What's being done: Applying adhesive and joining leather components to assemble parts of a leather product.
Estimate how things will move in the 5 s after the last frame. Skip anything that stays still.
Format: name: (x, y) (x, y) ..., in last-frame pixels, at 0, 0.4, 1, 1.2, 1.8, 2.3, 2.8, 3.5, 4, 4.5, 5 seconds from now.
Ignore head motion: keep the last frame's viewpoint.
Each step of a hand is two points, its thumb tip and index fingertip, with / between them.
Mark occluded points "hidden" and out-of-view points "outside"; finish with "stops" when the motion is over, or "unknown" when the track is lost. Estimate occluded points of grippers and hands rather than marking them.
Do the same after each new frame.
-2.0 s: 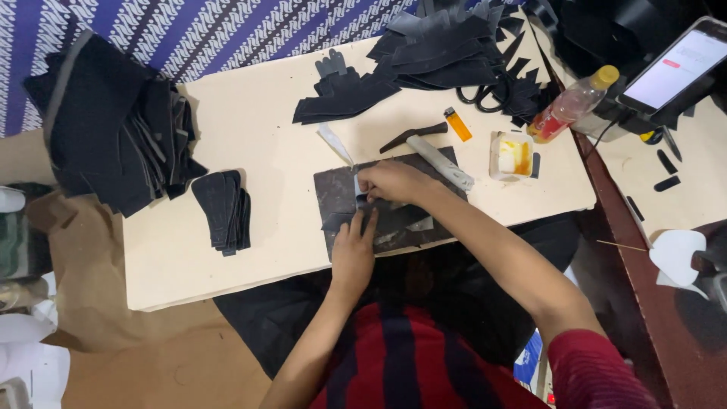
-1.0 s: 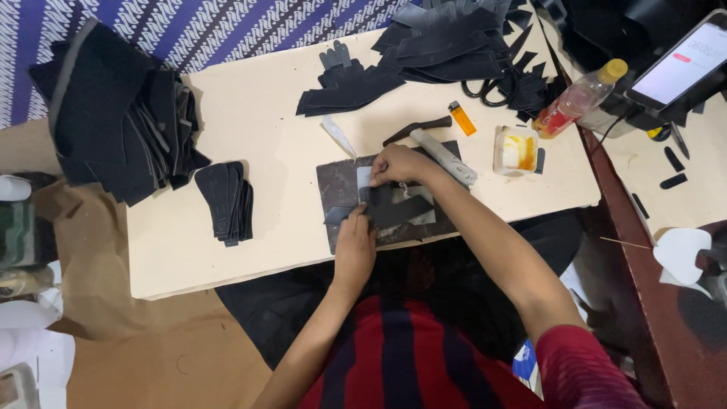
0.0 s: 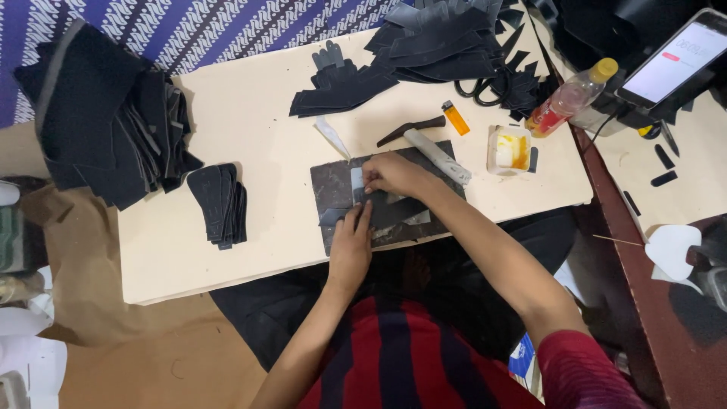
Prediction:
hammer with pale handle: (427, 148) (427, 148) (427, 148) (427, 148) (427, 148) (427, 148) (422, 137) (453, 216) (420, 193) (426, 155) (433, 168)
small metal punch: hidden hidden (330, 196) (335, 198) (345, 201) (357, 200) (366, 198) (369, 198) (356, 199) (343, 200) (353, 198)
left hand: (369, 228)/(370, 202) (369, 229)/(372, 205) (337, 194)/(352, 185) (346, 193)/(352, 193) (355, 199)/(361, 200) (365, 199)/(370, 201) (373, 200)/(373, 201) (373, 201)/(374, 202) (335, 188)/(345, 194) (357, 197)/(362, 196) (361, 198)/(368, 199)
right hand: (365, 192)/(368, 185) (367, 188)/(363, 186) (369, 198)/(367, 191) (372, 198)/(365, 189) (373, 198)/(366, 188) (376, 194)/(367, 187) (417, 144)/(431, 141) (402, 213)/(412, 223) (421, 201)/(432, 215) (422, 160)/(431, 162) (430, 177)/(436, 179)

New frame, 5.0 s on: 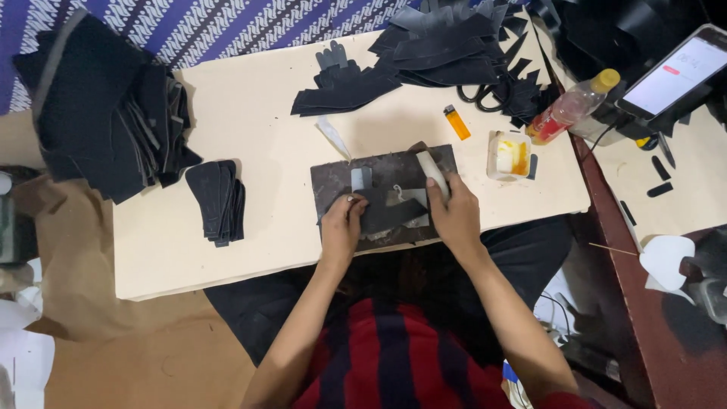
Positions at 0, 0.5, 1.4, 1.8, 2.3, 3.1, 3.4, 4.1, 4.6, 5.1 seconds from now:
hammer with pale handle: (433, 172) (413, 202) (425, 147) (429, 146) stops
black leather piece with tab: (374, 216) (377, 217) (372, 214) (376, 221) (383, 188) (346, 86) stops
black leather piece with tab: hidden hidden hidden hidden (449, 38) (439, 39) (437, 39) (372, 214) (376, 233) (373, 238)
small metal punch: (352, 200) (368, 198) hidden hidden hidden hidden hidden hidden hidden hidden
left hand: (361, 200)/(367, 201) (369, 202)/(372, 203) (348, 194)/(348, 199) (362, 211)/(360, 212) (342, 186)/(352, 185) (330, 183)/(333, 193) (325, 183)/(329, 188) (374, 215)/(376, 199) (375, 215)/(369, 203) (381, 227)/(374, 210)
right hand: (430, 181)/(436, 183) (422, 207)/(418, 208) (421, 156)/(436, 155) (419, 163)/(443, 143) (380, 210)/(383, 206) (444, 39)/(454, 9) (442, 46)/(461, 13) (384, 218)/(385, 207) (391, 211)/(402, 199) (391, 238)/(386, 216)

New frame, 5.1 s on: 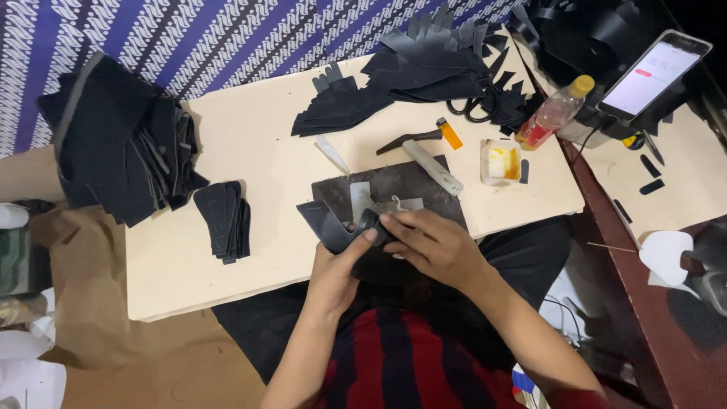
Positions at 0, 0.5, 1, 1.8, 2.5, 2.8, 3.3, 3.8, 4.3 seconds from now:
left hand: (377, 231)/(370, 217) (378, 223)/(383, 230) (370, 217)/(375, 232) (365, 213)/(373, 228) (384, 235)/(376, 236) (377, 276)/(374, 290) (367, 241)/(366, 223) (370, 241)/(360, 228) (370, 242)/(361, 232)
right hand: (385, 239)/(379, 218) (394, 219)/(393, 210) (385, 231)/(376, 220) (388, 234)/(379, 219) (378, 229)/(374, 215) (371, 220)/(370, 202) (365, 213)/(360, 198) (362, 210)/(367, 206) (362, 209)/(364, 203)

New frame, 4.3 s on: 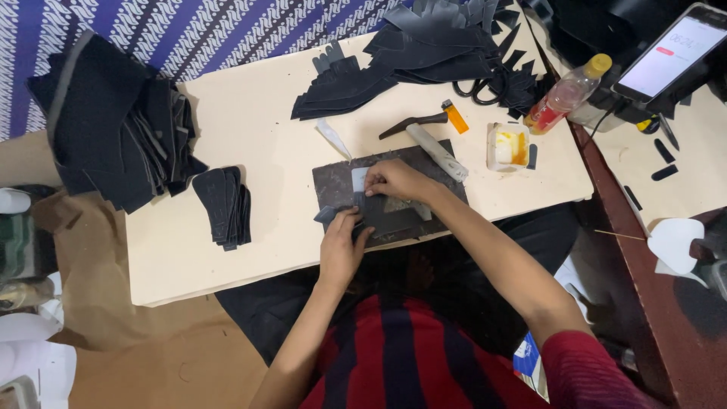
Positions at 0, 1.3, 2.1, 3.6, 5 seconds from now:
hammer with pale handle: (427, 143) (427, 143) (427, 143) (426, 141) (411, 147)
left hand: (372, 229)/(363, 219) (367, 232)/(366, 214) (357, 199)/(359, 201) (369, 203)/(366, 212) (352, 203)/(349, 198)
right hand: (364, 196)/(367, 190) (387, 210)/(378, 208) (387, 215)/(382, 211) (418, 159)/(432, 134) (410, 159)/(425, 155)

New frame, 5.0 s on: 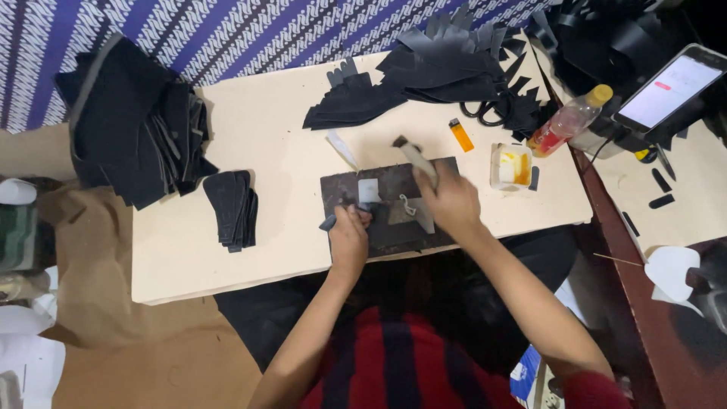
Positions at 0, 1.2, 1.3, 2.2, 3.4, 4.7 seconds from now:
black leather piece with tab: (381, 231) (379, 240) (382, 244) (390, 250) (395, 244) (355, 102)
left hand: (358, 214)/(356, 208) (372, 235)/(366, 243) (376, 236)/(375, 243) (389, 249)/(395, 238) (390, 246)/(381, 249) (339, 213)/(341, 209)
right hand: (418, 174)/(432, 171) (383, 219)/(383, 205) (390, 222)/(387, 209) (396, 227)/(402, 211) (397, 234)/(390, 235) (411, 89)/(425, 74)

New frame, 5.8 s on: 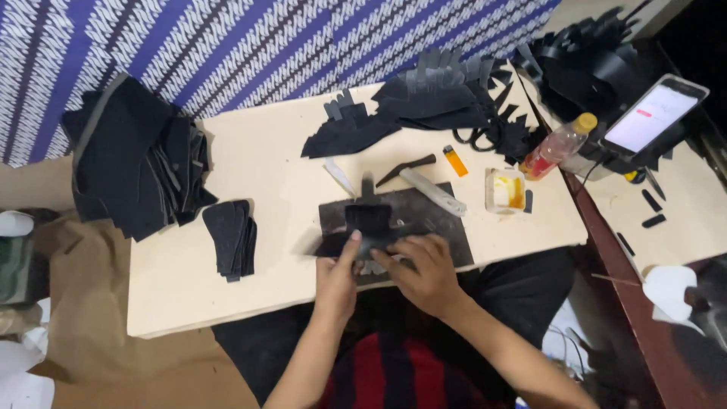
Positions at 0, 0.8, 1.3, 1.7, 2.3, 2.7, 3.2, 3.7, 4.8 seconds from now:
black leather piece with tab: (368, 233) (379, 285) (376, 296) (371, 281) (371, 252) stops
left hand: (358, 233)/(361, 242) (373, 267)/(368, 254) (370, 272)/(374, 256) (394, 282)/(382, 276) (362, 264)/(361, 250) (372, 273)/(371, 256) (373, 274)/(370, 257) (375, 274)/(368, 248) (355, 232)/(357, 230)
right hand: (386, 262)/(383, 262) (399, 259)/(411, 252) (394, 291)/(385, 272) (392, 271)/(397, 258) (360, 229)/(361, 224) (362, 219)/(364, 219) (364, 230)/(364, 224) (365, 230)/(366, 227) (390, 242)/(370, 241)

